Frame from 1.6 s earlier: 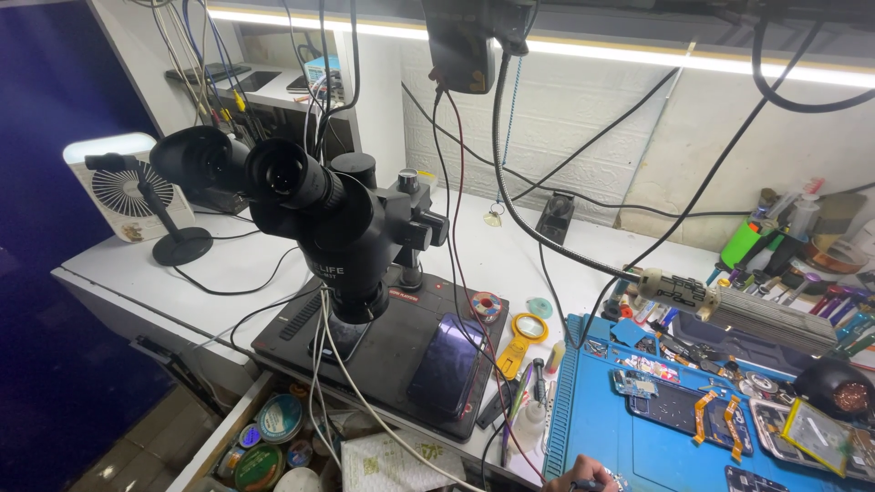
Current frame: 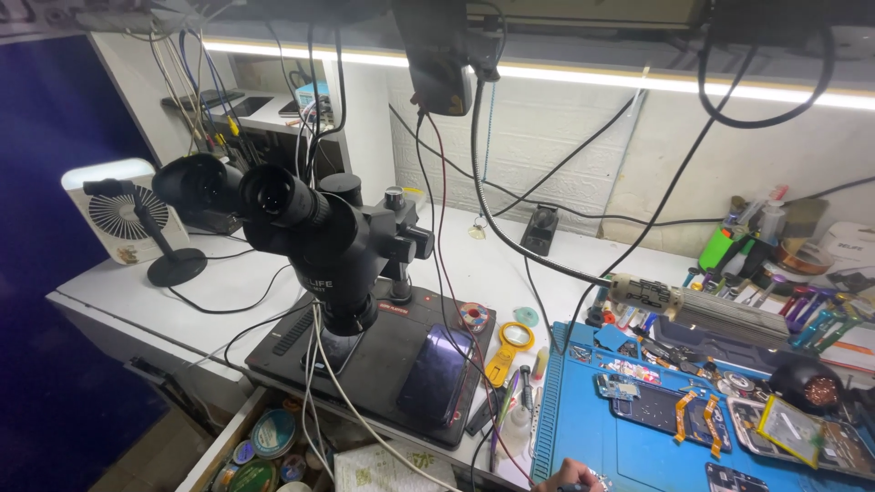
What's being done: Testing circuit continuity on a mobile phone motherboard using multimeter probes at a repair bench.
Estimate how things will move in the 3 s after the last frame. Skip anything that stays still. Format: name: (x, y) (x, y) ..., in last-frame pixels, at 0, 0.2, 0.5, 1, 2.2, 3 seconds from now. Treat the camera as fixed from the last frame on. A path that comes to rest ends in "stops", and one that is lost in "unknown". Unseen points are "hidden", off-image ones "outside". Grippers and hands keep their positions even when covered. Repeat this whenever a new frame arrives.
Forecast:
black multimeter probe: hidden (565, 484) outside outside outside outside

